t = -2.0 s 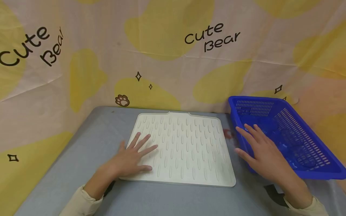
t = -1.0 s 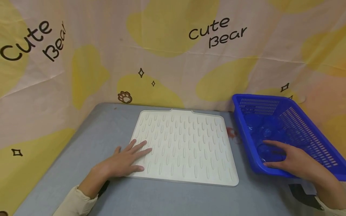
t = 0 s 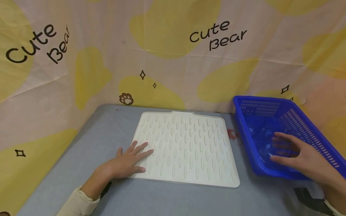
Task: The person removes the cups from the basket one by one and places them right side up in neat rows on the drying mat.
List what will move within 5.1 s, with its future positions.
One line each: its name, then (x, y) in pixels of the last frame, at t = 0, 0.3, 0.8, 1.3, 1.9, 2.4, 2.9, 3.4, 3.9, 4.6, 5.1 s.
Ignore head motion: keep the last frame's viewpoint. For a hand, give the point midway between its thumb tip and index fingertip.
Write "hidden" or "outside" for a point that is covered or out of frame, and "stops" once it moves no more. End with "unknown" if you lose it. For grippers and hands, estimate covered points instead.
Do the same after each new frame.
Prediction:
clear bluish glass cup: (278, 150) (276, 145) (264, 140) (231, 135) (203, 132) (189, 129) (175, 130) (171, 125) (169, 124) stops
right hand: (271, 145) (272, 140) (262, 134) (228, 131) (200, 129) (185, 126) (171, 126) (168, 121) (165, 119) (164, 119) (175, 118)

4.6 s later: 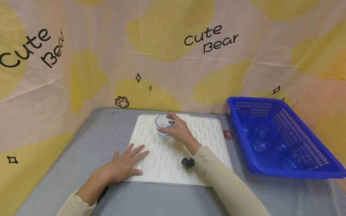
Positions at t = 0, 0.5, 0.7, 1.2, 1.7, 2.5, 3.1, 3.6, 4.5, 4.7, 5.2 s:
clear bluish glass cup: (263, 141) (263, 141) (263, 141) (263, 141) (263, 141) (263, 141) (263, 141) (263, 146) (268, 145) (269, 144) (270, 141)
right hand: (160, 121) (171, 120) (178, 123) (200, 131) (225, 139) (262, 136) (261, 142) (258, 147) (262, 142) (263, 140) (264, 136)

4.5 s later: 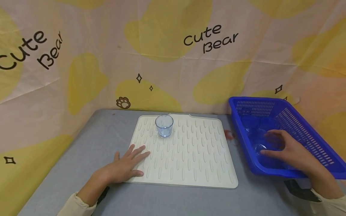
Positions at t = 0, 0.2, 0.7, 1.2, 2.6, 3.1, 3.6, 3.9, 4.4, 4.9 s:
clear bluish glass cup: (269, 145) (270, 143) (271, 140) (274, 138) (222, 130) (208, 128) (194, 126) (192, 124) (187, 122) (186, 126)
right hand: (263, 142) (265, 140) (266, 136) (268, 133) (220, 126) (205, 125) (192, 123) (189, 120) (185, 118) (183, 122)

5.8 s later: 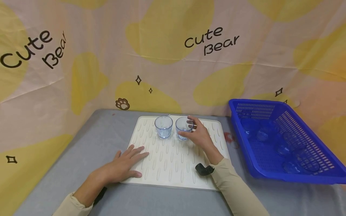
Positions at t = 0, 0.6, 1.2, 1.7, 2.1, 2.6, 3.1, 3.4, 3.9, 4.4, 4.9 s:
clear bluish glass cup: (301, 163) (301, 163) (301, 163) (301, 163) (301, 163) (301, 163) (301, 163) (294, 158) (281, 158) (281, 154) (280, 152)
right hand: (182, 124) (184, 122) (200, 125) (231, 141) (262, 143) (286, 142) (295, 151) (283, 150) (278, 155) (277, 149) (275, 147)

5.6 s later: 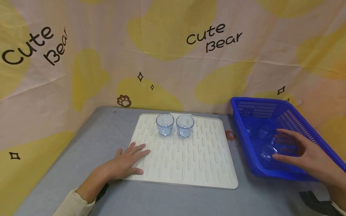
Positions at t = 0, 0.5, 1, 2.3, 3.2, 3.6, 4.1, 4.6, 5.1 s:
clear bluish glass cup: (279, 149) (271, 140) (251, 139) (215, 139) (207, 130) stops
right hand: (273, 142) (265, 135) (246, 136) (210, 136) (204, 125) (203, 123) (203, 123) (204, 122) (207, 120)

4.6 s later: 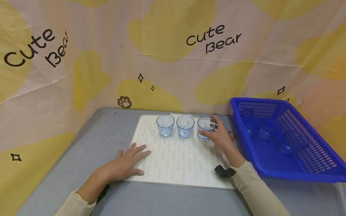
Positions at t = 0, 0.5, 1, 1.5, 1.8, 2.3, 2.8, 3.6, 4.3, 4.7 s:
clear bluish glass cup: (252, 127) (252, 127) (252, 127) (252, 127) (252, 127) (252, 127) (254, 126) (258, 120) stops
right hand: (204, 123) (207, 120) (232, 114) (248, 113) (248, 118) (248, 124) (248, 126) (252, 118) stops

